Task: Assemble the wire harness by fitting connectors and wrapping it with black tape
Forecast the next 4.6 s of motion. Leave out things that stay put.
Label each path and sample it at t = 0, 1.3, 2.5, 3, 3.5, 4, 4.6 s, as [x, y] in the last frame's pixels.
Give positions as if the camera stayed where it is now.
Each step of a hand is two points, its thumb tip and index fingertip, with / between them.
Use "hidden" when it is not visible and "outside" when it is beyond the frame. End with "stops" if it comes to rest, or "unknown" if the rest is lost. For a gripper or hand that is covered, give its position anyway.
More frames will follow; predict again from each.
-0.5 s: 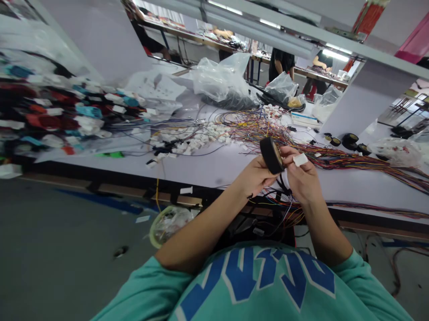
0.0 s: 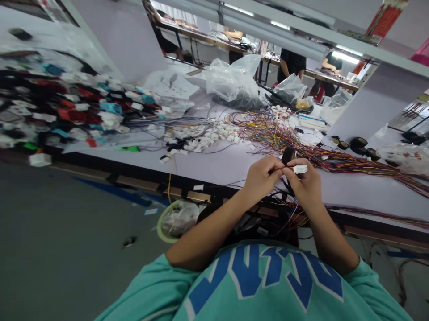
black tape roll: [288, 156] [272, 156] [264, 146] [251, 153] [258, 150] [254, 167] [247, 147]
multicolored wire harness with white connectors: [288, 192] [283, 189] [279, 189] [279, 189] [279, 189] [281, 188] [276, 188]
left hand: [284, 170]/[281, 172] [274, 168]/[268, 174] [271, 160]/[267, 158] [261, 159]/[263, 160] [268, 162]/[265, 168] [273, 189]/[268, 160] [251, 145]/[264, 153]
right hand: [285, 167]/[287, 167] [276, 164]/[281, 168] [271, 156]/[274, 159] [270, 153]/[276, 157] [268, 154]/[271, 158] [273, 148]/[277, 155] [266, 154]/[270, 156]

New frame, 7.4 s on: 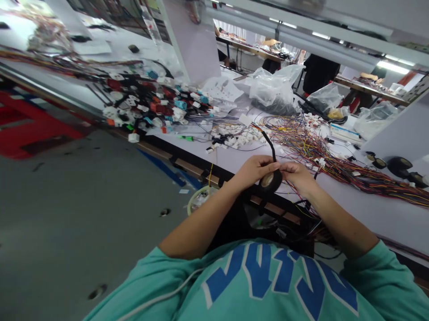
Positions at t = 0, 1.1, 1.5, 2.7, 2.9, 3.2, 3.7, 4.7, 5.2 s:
black tape roll: [270, 180] [279, 191] [284, 190] [289, 169] [291, 168] [291, 175] [309, 146] [337, 172] [334, 172]
multicolored wire harness with white connectors: [295, 191] [298, 195] [280, 178] [296, 196] [296, 195] [300, 194] [303, 199] [303, 193] [298, 194]
left hand: [281, 164]/[272, 173] [282, 163]/[280, 168] [279, 164]/[276, 169] [285, 180]/[281, 175] [283, 178]/[282, 174] [283, 175]/[280, 176] [285, 181]/[283, 183] [287, 176]/[280, 179] [247, 162]/[250, 161]
right hand: [275, 174]/[275, 173] [283, 174]/[279, 172] [283, 207]/[277, 201] [287, 176]/[280, 171] [287, 177]/[281, 171] [287, 174]/[287, 174] [305, 146]/[304, 149] [331, 171]/[331, 168] [329, 170]/[329, 167]

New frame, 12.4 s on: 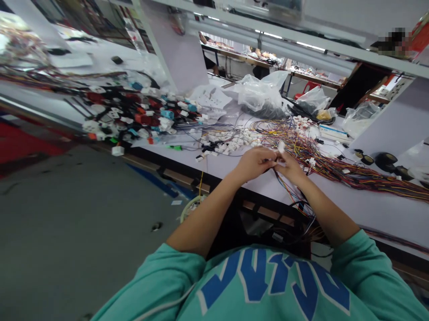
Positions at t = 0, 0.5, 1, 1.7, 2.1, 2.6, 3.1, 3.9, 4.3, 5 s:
black tape roll: [279, 162] [273, 178] [274, 186] [288, 176] [262, 179] [270, 166] [280, 176] [287, 176] [279, 159] [273, 185]
multicolored wire harness with white connectors: [292, 193] [276, 170] [294, 195] [291, 195] [295, 196] [297, 196] [299, 197] [292, 198] [297, 197] [281, 174]
left hand: [276, 165]/[272, 167] [276, 161]/[269, 163] [278, 166]/[275, 171] [274, 165]/[270, 167] [276, 162]/[276, 167] [277, 166]/[274, 155] [285, 180]/[271, 175] [279, 169]/[278, 172] [277, 171]/[279, 173] [278, 166]/[274, 171]
right hand: [272, 165]/[271, 161] [272, 191]/[265, 192] [276, 165]/[271, 165] [283, 180]/[280, 172] [275, 171]/[275, 174] [275, 171]/[280, 173] [282, 164]/[285, 165] [283, 181]/[280, 173] [282, 168]/[276, 167] [275, 197]/[269, 190]

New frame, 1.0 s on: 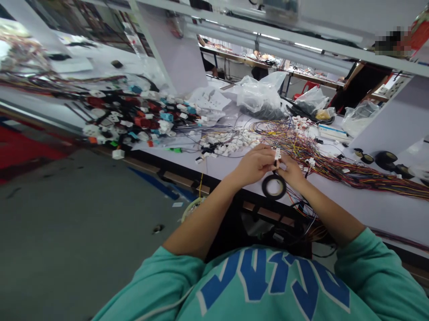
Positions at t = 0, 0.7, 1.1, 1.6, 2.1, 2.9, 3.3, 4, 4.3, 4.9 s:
black tape roll: [273, 186] [288, 177] [262, 180] [269, 166] [279, 177] [287, 176] [278, 159] [273, 185] [272, 186] [286, 177]
multicolored wire harness with white connectors: [294, 195] [291, 195] [296, 196] [297, 196] [299, 197] [292, 198] [297, 197] [281, 174] [279, 174] [293, 195]
left hand: [277, 166]/[274, 172] [273, 165]/[269, 167] [276, 162]/[276, 168] [277, 166]/[274, 155] [284, 180]/[270, 176] [278, 170]/[278, 173] [277, 171]/[279, 173] [278, 166]/[274, 172] [276, 170]/[274, 176] [280, 179]/[279, 182]
right hand: [276, 166]/[271, 165] [283, 180]/[280, 172] [275, 172]/[274, 174] [275, 172]/[280, 173] [281, 164]/[284, 165] [282, 181]/[280, 173] [282, 168]/[276, 168] [276, 198]/[269, 191] [273, 198]/[264, 194] [284, 180]/[278, 175]

